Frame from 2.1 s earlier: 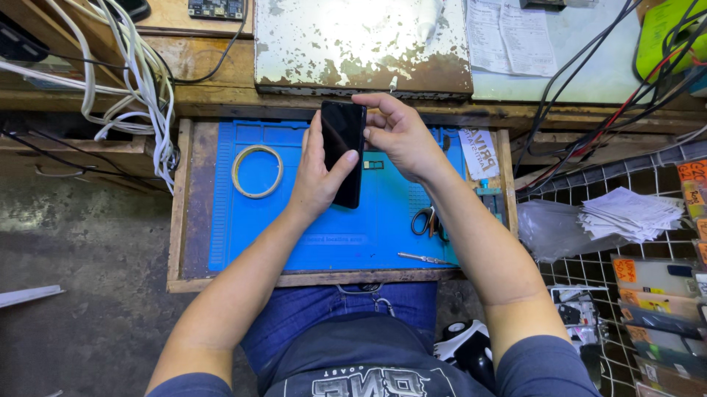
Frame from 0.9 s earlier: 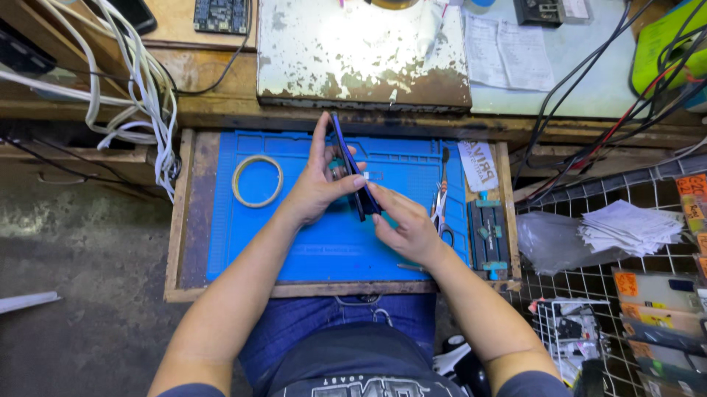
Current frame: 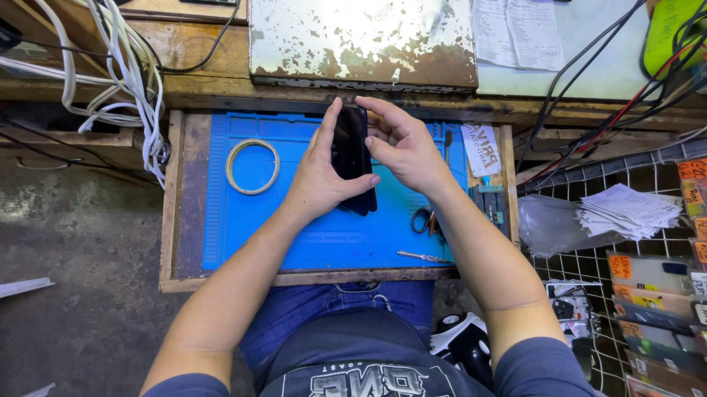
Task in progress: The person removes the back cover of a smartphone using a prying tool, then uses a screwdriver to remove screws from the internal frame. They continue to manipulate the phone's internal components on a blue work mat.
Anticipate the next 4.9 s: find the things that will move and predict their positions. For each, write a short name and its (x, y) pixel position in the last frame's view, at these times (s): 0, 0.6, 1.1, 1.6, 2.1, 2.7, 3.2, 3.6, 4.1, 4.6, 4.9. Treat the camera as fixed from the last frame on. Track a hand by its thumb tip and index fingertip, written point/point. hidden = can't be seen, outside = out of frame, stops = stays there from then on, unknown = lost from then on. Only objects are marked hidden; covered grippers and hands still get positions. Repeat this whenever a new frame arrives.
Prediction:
black smartphone: (350, 158) (354, 160) (355, 159) (360, 164) (347, 164) (343, 157) (338, 152) (338, 152) (332, 153) (336, 151) (329, 148)
dark phone back cover: (366, 160) (365, 159) (360, 159) (370, 150) (357, 151) (380, 156) (414, 149) (464, 93) (455, 66) (448, 56) (430, 55)
left hand: (377, 180)/(335, 97) (380, 183)/(336, 99) (380, 184)/(335, 101) (383, 191)/(346, 104) (374, 180)/(339, 100) (346, 163)/(347, 104) (335, 157)/(344, 109) (335, 157)/(345, 110) (329, 150)/(336, 99) (332, 156)/(339, 106) (319, 129)/(335, 109)
right hand: (366, 142)/(359, 101) (370, 141)/(362, 107) (370, 140)/(363, 108) (381, 121)/(372, 99) (384, 120)/(372, 91) (404, 117)/(400, 93) (448, 118)/(450, 93) (502, 73)/(498, 55) (469, 38)/(469, 22) (463, 26)/(465, 10) (439, 67)/(438, 53)

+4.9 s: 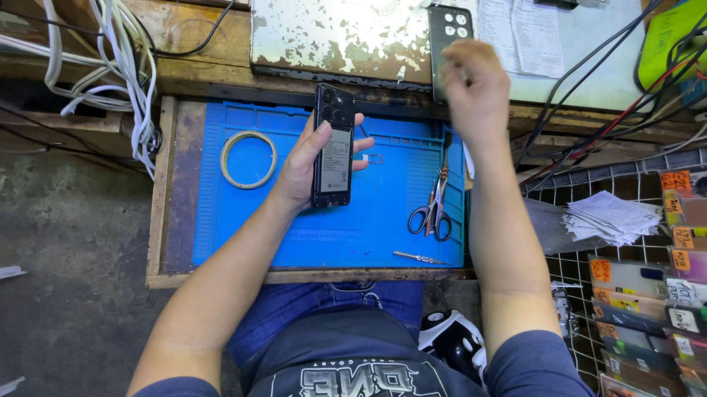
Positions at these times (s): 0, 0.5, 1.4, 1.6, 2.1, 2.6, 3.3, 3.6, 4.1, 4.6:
black smartphone: (333, 146) (332, 139) (325, 137) (325, 139) (358, 163) (346, 200) stops
small precision screwdriver: hidden hidden hidden hidden hidden hidden (441, 203) (412, 170) stops
left hand: (324, 125)/(341, 104) (312, 116)/(340, 105) (304, 114)/(343, 100) (304, 119)/(336, 99) (326, 132)/(340, 109) (332, 232)/(346, 177) (335, 225)/(343, 173) (333, 223)/(341, 171) stops
right hand: (450, 67)/(450, 53) (406, 82)/(403, 73) outside (362, 281)/(355, 243) (396, 188)/(387, 168) (399, 188)/(399, 173) (436, 216)/(442, 192) (409, 173)/(421, 153) (406, 175)/(417, 155) (399, 171)/(404, 151)

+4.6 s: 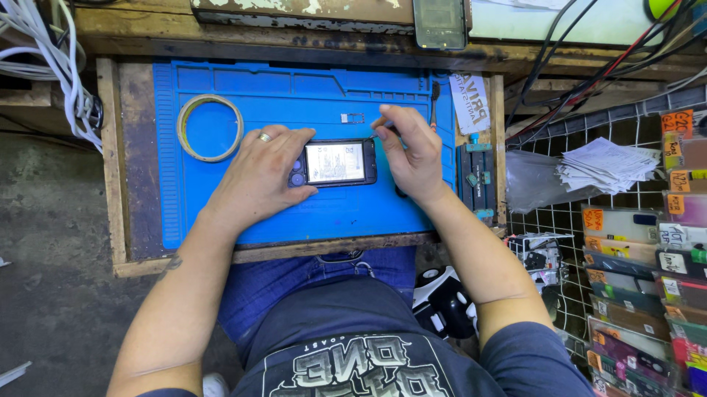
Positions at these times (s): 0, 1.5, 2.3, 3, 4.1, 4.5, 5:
small precision screwdriver: (390, 128) (381, 129) (384, 135) (408, 130) (392, 141) (395, 136) (392, 134)
left hand: (310, 192)/(311, 132) outside/(464, 358) (362, 151)/(356, 147) (339, 127)/(331, 127) (333, 201)/(341, 142) (333, 198)/(339, 140) (332, 196)/(350, 140)
right hand: (379, 129)/(383, 106) (375, 137)/(377, 109) (382, 142)/(387, 112) (405, 138)/(430, 105) (381, 145)/(395, 124) (384, 137)/(389, 119) (385, 132)/(388, 112)

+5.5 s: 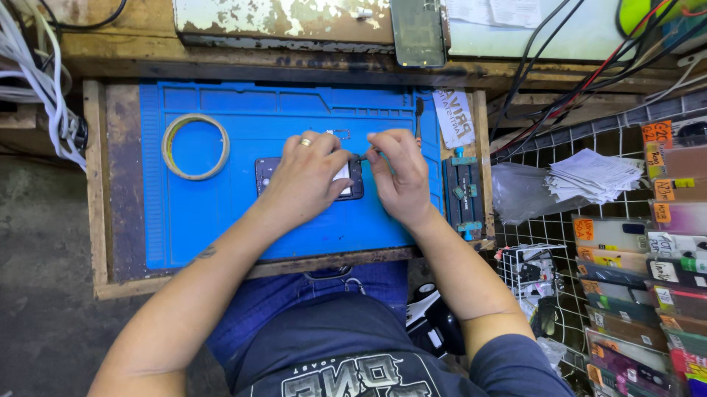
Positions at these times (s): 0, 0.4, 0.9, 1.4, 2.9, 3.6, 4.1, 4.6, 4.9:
small precision screwdriver: (378, 152) (382, 150) (406, 147) (390, 153) (362, 167) (370, 167) (373, 162) (365, 169) (367, 161)
left hand: (348, 184)/(347, 157) (358, 164)/(351, 166) (362, 168)/(353, 165) (321, 129)/(317, 128) (319, 202)/(320, 154) (320, 203)/(318, 158) (319, 203)/(317, 159) (320, 202)/(318, 155) (321, 211)/(323, 151)
right hand: (367, 155)/(368, 130) (378, 154)/(381, 131) (409, 151)/(427, 125) (386, 156)/(402, 130) (366, 174)/(364, 155) (360, 172)/(369, 151) (365, 165)/(373, 146) (368, 168)/(363, 150) (367, 166)/(363, 147)

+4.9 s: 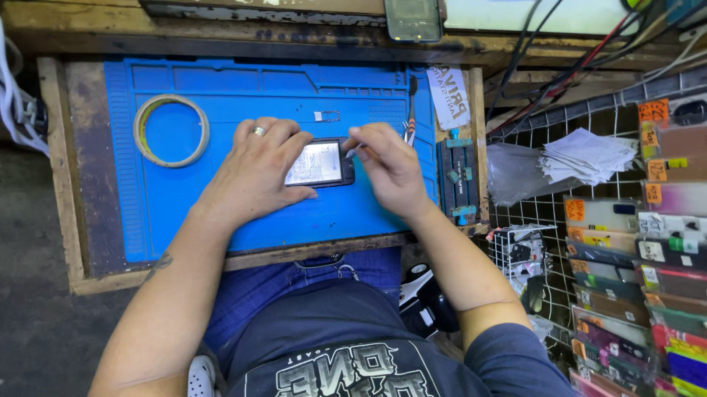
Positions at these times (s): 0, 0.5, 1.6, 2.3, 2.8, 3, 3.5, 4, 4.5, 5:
small precision screwdriver: (357, 149) (359, 155) (405, 136) (381, 155) (378, 156) (372, 153) stops
left hand: (310, 202)/(310, 139) (311, 198)/(312, 147) (343, 169)/(342, 165) (300, 116)/(299, 108) (317, 146)/(314, 127) (332, 169)/(329, 148) (333, 170)/(330, 150) (329, 203)/(332, 143) (327, 201)/(329, 144) (350, 179)/(346, 158)
right hand: (357, 154)/(352, 134) (358, 163)/(356, 139) (402, 142)/(424, 111) (377, 159)/(394, 135) (372, 156)/(380, 135) (366, 157)/(371, 137) (363, 158)/(364, 138) (367, 149)/(368, 125) (372, 151)/(373, 128) (369, 155)/(374, 135)

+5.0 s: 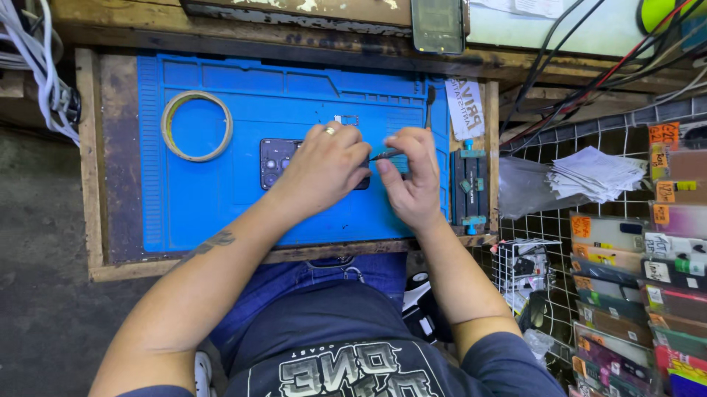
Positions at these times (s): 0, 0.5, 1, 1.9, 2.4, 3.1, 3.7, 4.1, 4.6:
black smartphone: (312, 164) (312, 164) (312, 164) (312, 164) (312, 164) (312, 164) (323, 167) (320, 164) (380, 177)
small precision screwdriver: (390, 154) (394, 157) (422, 151) (427, 148) (433, 149) (416, 151) (396, 164) (387, 165) (453, 188)
left hand: (364, 179)/(362, 159) (372, 168)/(363, 167) (368, 163)/(359, 164) (372, 175)/(367, 168) (355, 153)/(350, 147) (298, 113)/(290, 116) (322, 201)/(325, 147) (316, 200)/(317, 146) (365, 200)/(379, 155)
right hand: (385, 158)/(393, 138) (389, 161)/(396, 138) (424, 156)/(446, 130) (424, 154)/(448, 129) (430, 152)/(456, 128) (412, 158)/(437, 129) (393, 166)/(410, 146) (381, 163)/(390, 152) (445, 186)/(473, 174)

